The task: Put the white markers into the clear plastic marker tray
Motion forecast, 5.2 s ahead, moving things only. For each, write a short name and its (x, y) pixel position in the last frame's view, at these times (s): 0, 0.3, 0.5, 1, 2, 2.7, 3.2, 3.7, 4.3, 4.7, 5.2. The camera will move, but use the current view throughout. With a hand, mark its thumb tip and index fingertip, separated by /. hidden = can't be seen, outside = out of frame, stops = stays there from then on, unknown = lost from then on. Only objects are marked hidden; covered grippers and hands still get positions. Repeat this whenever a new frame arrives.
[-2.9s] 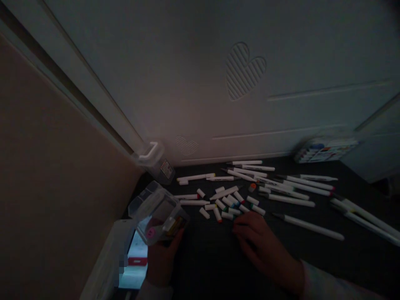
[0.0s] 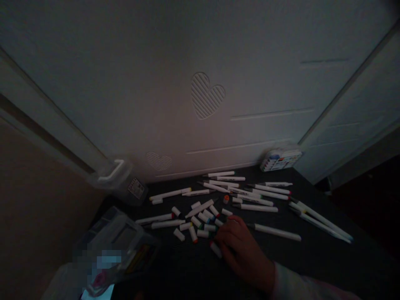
right hand: (223, 242)/(215, 242) (230, 231)/(222, 230) (234, 225)/(229, 223) (231, 223)/(226, 222) (243, 203)/(237, 199) (230, 224)/(225, 221) (236, 212)/(231, 210) (239, 210)/(234, 207) stops

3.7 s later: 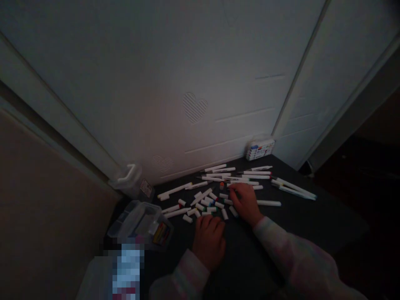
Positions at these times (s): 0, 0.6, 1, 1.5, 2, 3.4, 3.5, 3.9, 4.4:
left hand: (220, 237)/(227, 227) (219, 233)/(225, 227) (220, 235)/(226, 227) (220, 234)/(226, 227) (221, 234)/(226, 226) (215, 236)/(225, 217) stops
right hand: (232, 191)/(228, 191) (232, 191)/(227, 191) (232, 192)/(228, 191) (231, 192)/(228, 191) (232, 192)/(229, 192) (221, 183)/(220, 181) (221, 185)/(221, 185) stops

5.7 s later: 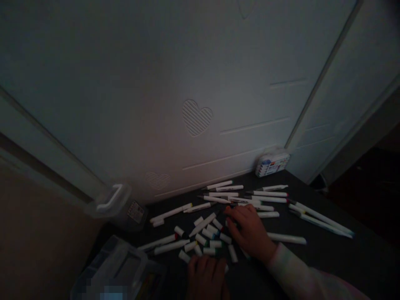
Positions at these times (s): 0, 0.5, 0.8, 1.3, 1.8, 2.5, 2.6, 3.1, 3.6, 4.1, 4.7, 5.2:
uncapped white marker: (282, 238) (282, 238) (282, 238) (282, 238) (282, 238) (282, 238) (282, 238) (282, 238) (282, 238) (282, 238) (277, 214) (263, 213)
left hand: (220, 275)/(225, 262) (226, 278)/(227, 262) (225, 282)/(227, 264) (223, 282)/(228, 263) (223, 282)/(228, 262) (224, 277)/(227, 260) (224, 277)/(227, 260) (221, 275)/(226, 261) (220, 274)/(225, 260) (219, 272)/(224, 260) (218, 271)/(222, 260) (210, 263)/(214, 253)
right hand: (229, 220)/(224, 217) (231, 218)/(226, 215) (234, 213)/(230, 212) (239, 208)/(235, 207) (240, 208)/(235, 206) (246, 201)/(242, 199) (252, 197)/(248, 194) (258, 194)/(254, 193) (311, 211)/(304, 204) (280, 247)/(274, 229) (270, 216)/(265, 208) (247, 205)/(256, 217)

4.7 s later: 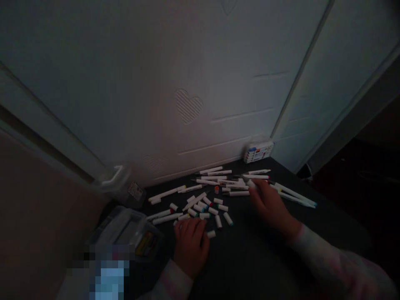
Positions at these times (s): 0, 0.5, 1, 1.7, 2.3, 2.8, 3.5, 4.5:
uncapped white marker: (252, 186) (241, 185) (238, 189) (248, 187) (242, 185) (239, 188) (227, 201) (234, 197)
white cap with pink end: (211, 234) (211, 234) (211, 234) (212, 226) (210, 229) stops
left hand: (204, 233)/(208, 225) (198, 227)/(202, 221) (203, 228)/(207, 224) (209, 230)/(210, 226) (211, 230)/(212, 230) stops
right hand: (248, 190)/(246, 185) (231, 182)/(238, 193) (233, 182)/(241, 193) (236, 179)/(242, 190) (225, 188)/(231, 197) (226, 189)/(231, 198) (223, 208)/(223, 209) (229, 211)/(225, 211)

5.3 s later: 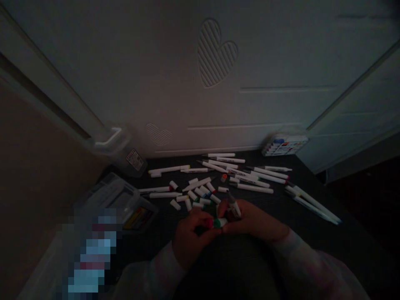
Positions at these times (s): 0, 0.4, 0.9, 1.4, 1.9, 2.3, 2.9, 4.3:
uncapped white marker: (236, 209) (234, 213) (234, 214) (230, 212) (227, 214) (245, 193) (250, 188) (252, 187)
left hand: (218, 229)/(214, 224) (221, 231)/(215, 226) (222, 232)/(218, 225) (217, 229)/(217, 223) (220, 232)/(217, 224) (218, 226)/(215, 218) (216, 225)/(214, 218) (216, 224)/(213, 213)
right hand: (222, 235)/(221, 222) (221, 236)/(220, 226) (221, 238)/(219, 230) (219, 243)/(220, 226) (213, 241)/(222, 227) (229, 200)/(233, 197) (236, 189)/(238, 187) (235, 182)/(242, 192)

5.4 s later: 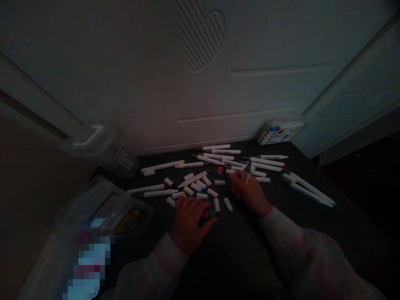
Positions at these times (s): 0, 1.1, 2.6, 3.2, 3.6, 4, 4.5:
uncapped white marker: (245, 178) (244, 177) (244, 179) (227, 205) (224, 207) stops
left hand: (215, 218)/(211, 207) (210, 220)/(212, 205) (208, 217)/(213, 201) (207, 219)/(207, 202) (206, 220)/(209, 212) (207, 220)/(211, 210) (208, 217)/(211, 211)
right hand: (229, 174)/(235, 184) (228, 175)/(233, 185) (228, 176)/(234, 185) (215, 218)/(205, 210) (216, 218)/(205, 216) (214, 220)/(208, 213) (215, 219)/(210, 209)

